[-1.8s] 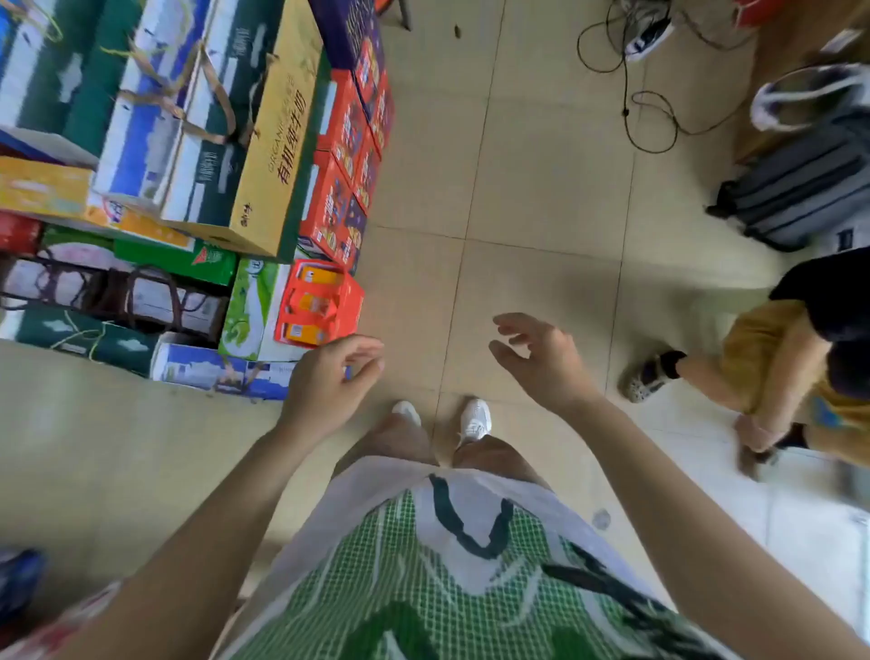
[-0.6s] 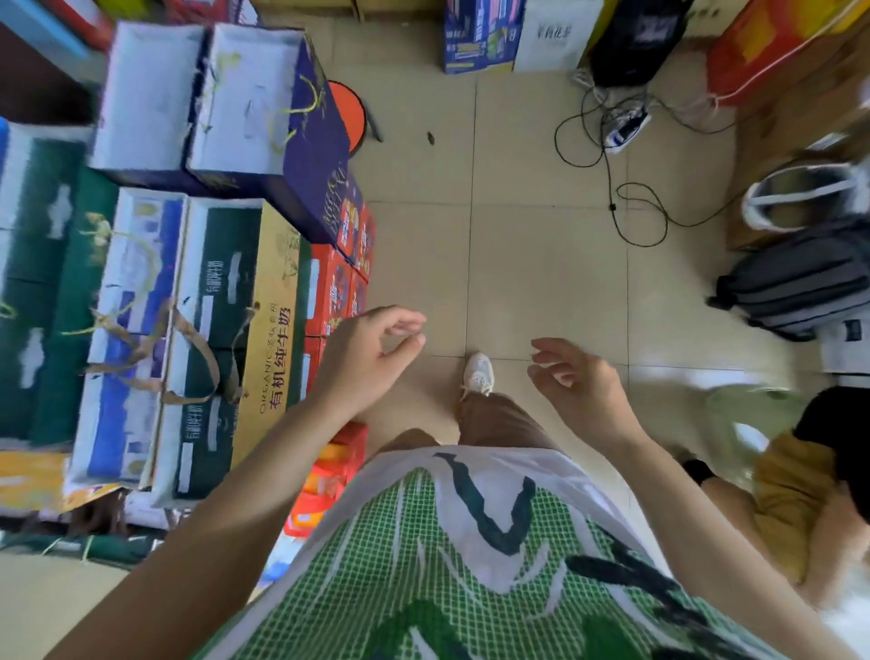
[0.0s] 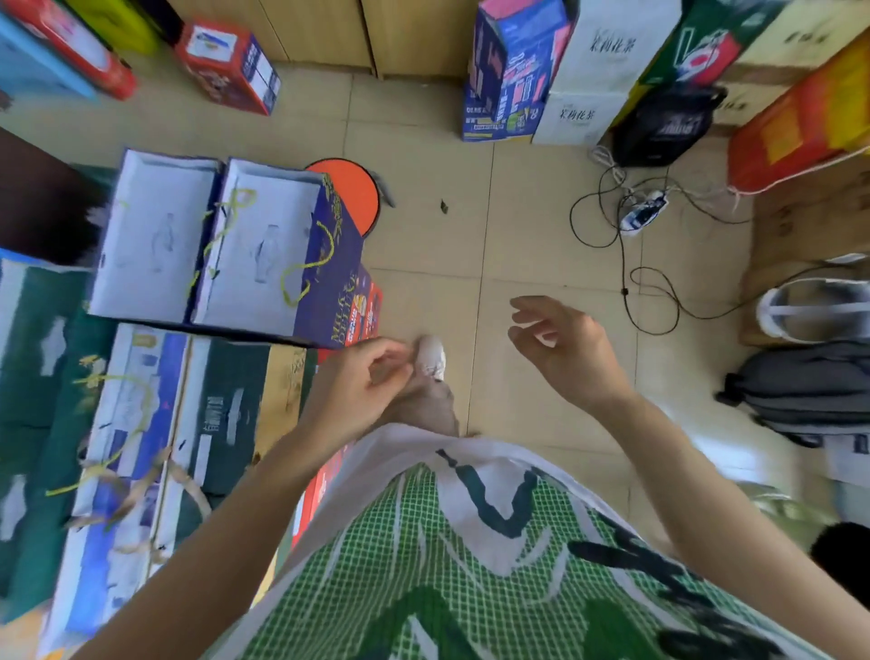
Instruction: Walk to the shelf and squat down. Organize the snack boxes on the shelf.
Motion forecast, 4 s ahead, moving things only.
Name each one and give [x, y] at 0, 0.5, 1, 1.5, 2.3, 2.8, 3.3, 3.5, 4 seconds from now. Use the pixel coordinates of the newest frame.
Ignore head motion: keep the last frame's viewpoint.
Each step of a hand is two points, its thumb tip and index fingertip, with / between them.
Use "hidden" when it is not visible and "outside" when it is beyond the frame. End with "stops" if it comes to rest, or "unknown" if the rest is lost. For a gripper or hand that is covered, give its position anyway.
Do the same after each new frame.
left hand: [409, 367]/[412, 354] [451, 81]/[457, 80] outside outside outside outside outside outside outside
right hand: [514, 332]/[512, 307] [559, 190]/[559, 173] outside outside outside outside outside outside outside

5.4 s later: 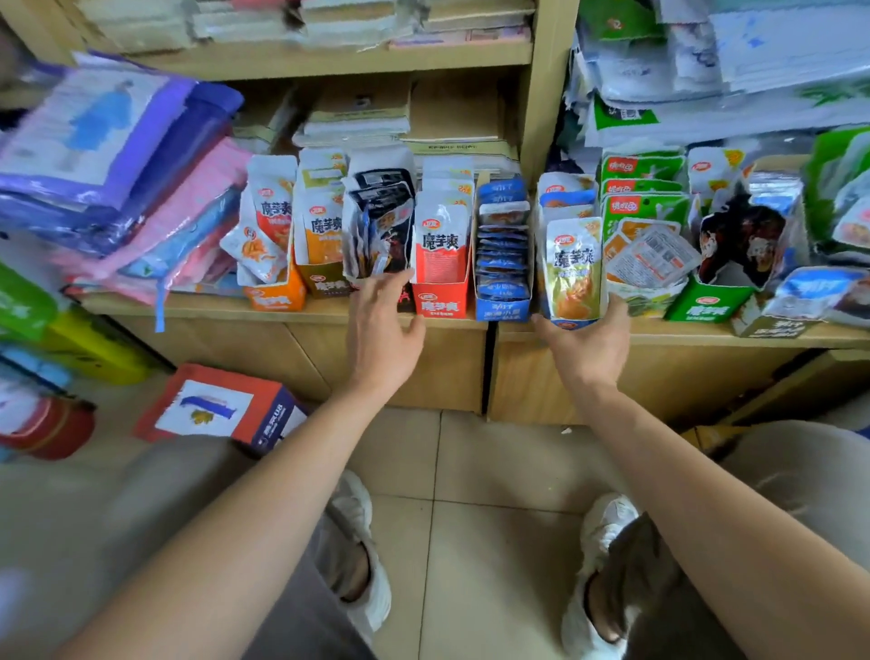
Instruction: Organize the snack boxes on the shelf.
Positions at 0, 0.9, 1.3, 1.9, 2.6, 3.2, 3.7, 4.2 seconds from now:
blue konjac snack box: [570, 252] [606, 238] [556, 225] [528, 231] [452, 255] [408, 271] [400, 270] [384, 264]
black lotus root snack box: [379, 220] [379, 220] [383, 232] [381, 251] [294, 222] [266, 232] stops
left hand: [418, 316]/[406, 272] [465, 340]/[455, 275] [414, 301]/[336, 285] [419, 313]/[341, 290] [307, 304]/[231, 280] [270, 317]/[169, 286] stops
right hand: [535, 313]/[589, 300] [605, 296]/[638, 283] [555, 291]/[585, 272] [538, 299]/[566, 278] [473, 322]/[498, 294] [395, 322]/[452, 300] [393, 329]/[437, 294] [393, 341]/[413, 308]

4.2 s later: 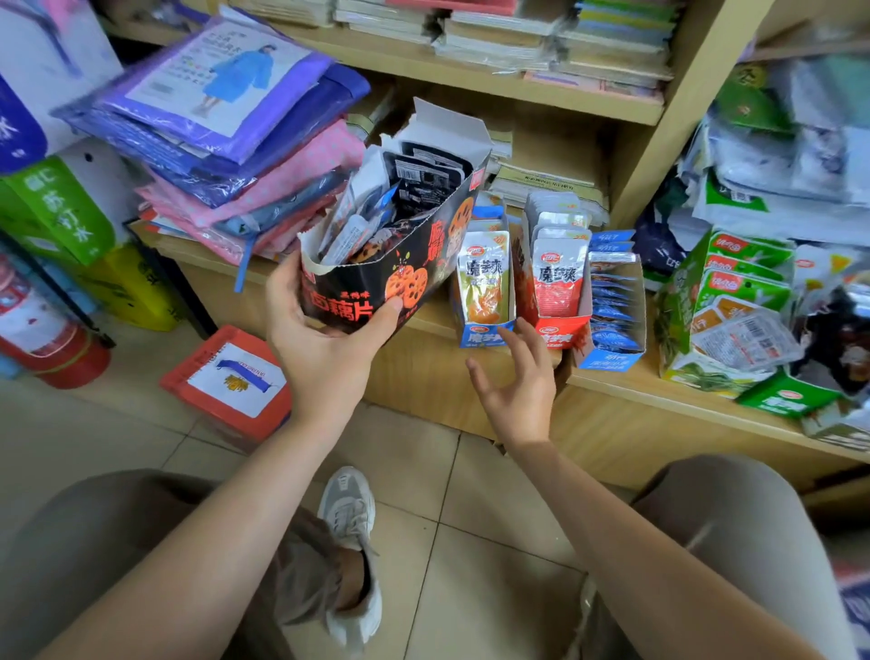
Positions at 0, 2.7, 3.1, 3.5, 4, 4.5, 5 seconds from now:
black lotus root snack box: [394, 225] hidden hidden hidden [645, 226] [655, 294] [687, 300]
orange and blue box of blue packets: [610, 303] [699, 316] [670, 320] [659, 322] outside outside outside
right hand: [474, 359]/[500, 332] [604, 358]/[661, 338] [582, 348]/[628, 326] [564, 358]/[632, 323] [760, 414]/[831, 403] outside outside

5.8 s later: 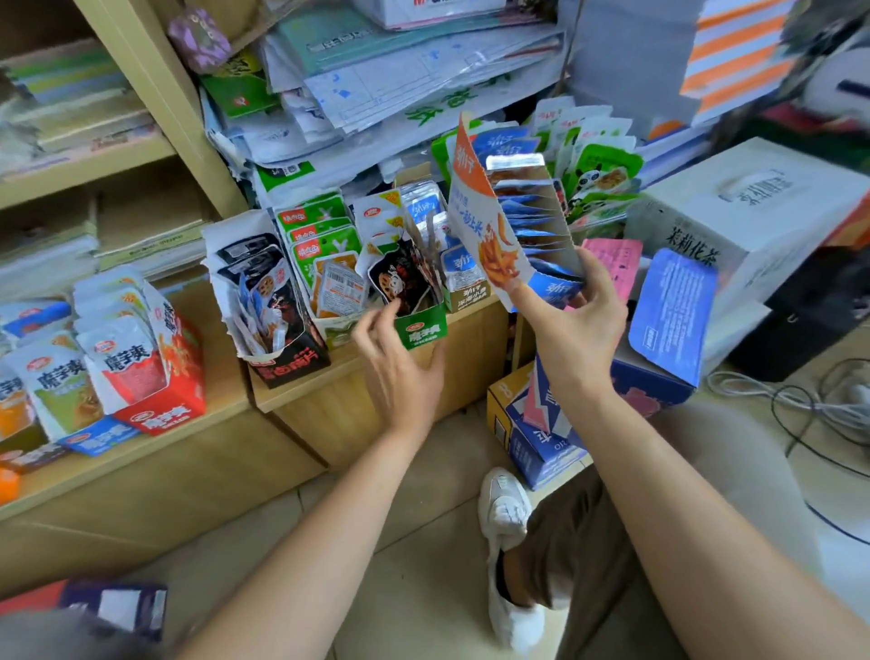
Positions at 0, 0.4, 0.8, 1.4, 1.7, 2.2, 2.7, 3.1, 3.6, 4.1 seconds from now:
black lotus root snack box: [265, 302] [265, 302] [265, 302] [265, 302] [265, 302] [265, 302] [265, 302] [265, 302] [247, 305] [267, 300]
orange and blue box of blue packets: [517, 225] [529, 221] [522, 227] [459, 310] [438, 319] [410, 291] [387, 273] stops
green snack box with black packets: [404, 275] [402, 271] [402, 282] [277, 302] [253, 350] [220, 352] [216, 349] [179, 358] [61, 413] [114, 377]
left hand: [442, 343]/[400, 309] [455, 305]/[387, 309] [449, 324]/[393, 314] [321, 381]/[251, 346] [290, 431]/[221, 390] [254, 428]/[191, 390] [246, 425]/[191, 389] [208, 434]/[151, 407] [94, 485]/[29, 463] [160, 442]/[89, 426]
right hand: [514, 276]/[561, 246] [527, 270]/[572, 242] [525, 275]/[571, 243] [505, 363]/[530, 318] [453, 362]/[486, 321] [414, 352]/[458, 301] [401, 392]/[426, 341] [367, 384]/[371, 339] [276, 381]/[283, 346] [299, 351]/[325, 335]

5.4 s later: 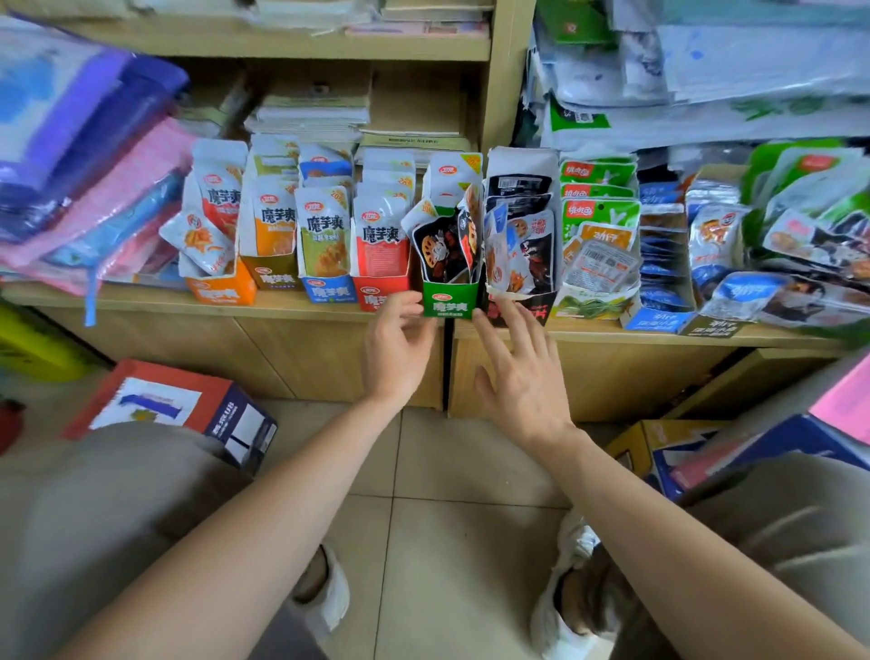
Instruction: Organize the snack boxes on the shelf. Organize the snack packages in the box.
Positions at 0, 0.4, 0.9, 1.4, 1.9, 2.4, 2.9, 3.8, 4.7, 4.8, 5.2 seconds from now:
small white and orange snack packet: [197, 241] [197, 241] [197, 241] [197, 241] [197, 241] [200, 239] [172, 216] [116, 210] [113, 203] [107, 204] [108, 207]
red konjac snack packet: [222, 199] [222, 199] [222, 199] [222, 199] [222, 199] [222, 199] [222, 199] [222, 199] [214, 234] [205, 237] [215, 248]
left hand: [432, 319]/[418, 297] [358, 337]/[351, 264] [327, 337]/[326, 270] [254, 312]/[252, 261] [201, 299]/[199, 278] [191, 231]/[171, 219] [124, 205]/[131, 204] [59, 189]/[57, 185] [57, 181]/[53, 174] [47, 181]/[48, 175] [51, 187]/[47, 181]
right hand: [489, 371]/[484, 312] [445, 371]/[432, 301] [395, 369]/[379, 296] [382, 348]/[375, 280] [370, 329]/[367, 295] [251, 238]/[250, 219] [251, 216]/[248, 185] [217, 236]/[215, 225] [213, 208]/[226, 202] [213, 215]/[223, 214] [225, 229]/[222, 226]

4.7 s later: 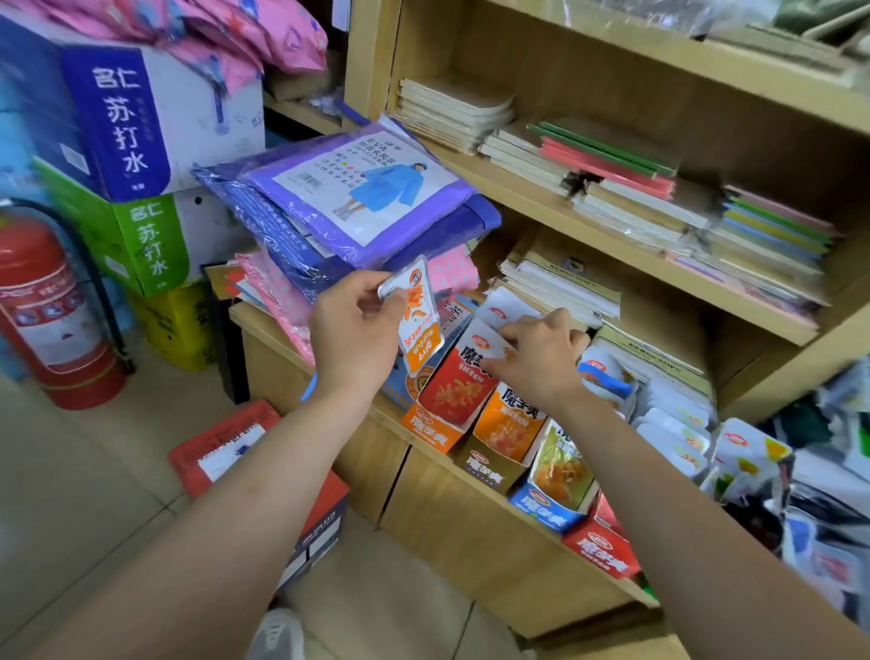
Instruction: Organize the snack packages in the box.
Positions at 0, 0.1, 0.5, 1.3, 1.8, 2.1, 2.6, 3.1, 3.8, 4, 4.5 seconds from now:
small white and orange snack packet: [413, 316] [408, 315] [405, 317] [441, 329] [526, 372] [550, 395] [558, 389] [659, 390] outside outside outside
red konjac snack packet: [464, 374] [460, 377] [460, 390] [599, 302] [737, 421] [711, 464] [643, 495] stops
left hand: [401, 290]/[401, 282] [396, 288]/[396, 282] [392, 293]/[391, 284] [430, 300]/[426, 292] [503, 342]/[507, 337] [531, 362]/[530, 353] [522, 361]/[518, 348] [550, 398]/[556, 369] outside outside outside
right hand: [481, 353]/[500, 357] [479, 361]/[502, 376] [487, 383]/[488, 380] [638, 309]/[641, 313] [791, 417]/[794, 420] [768, 453]/[761, 439] [682, 454]/[688, 428] [685, 422]/[690, 419] outside outside outside

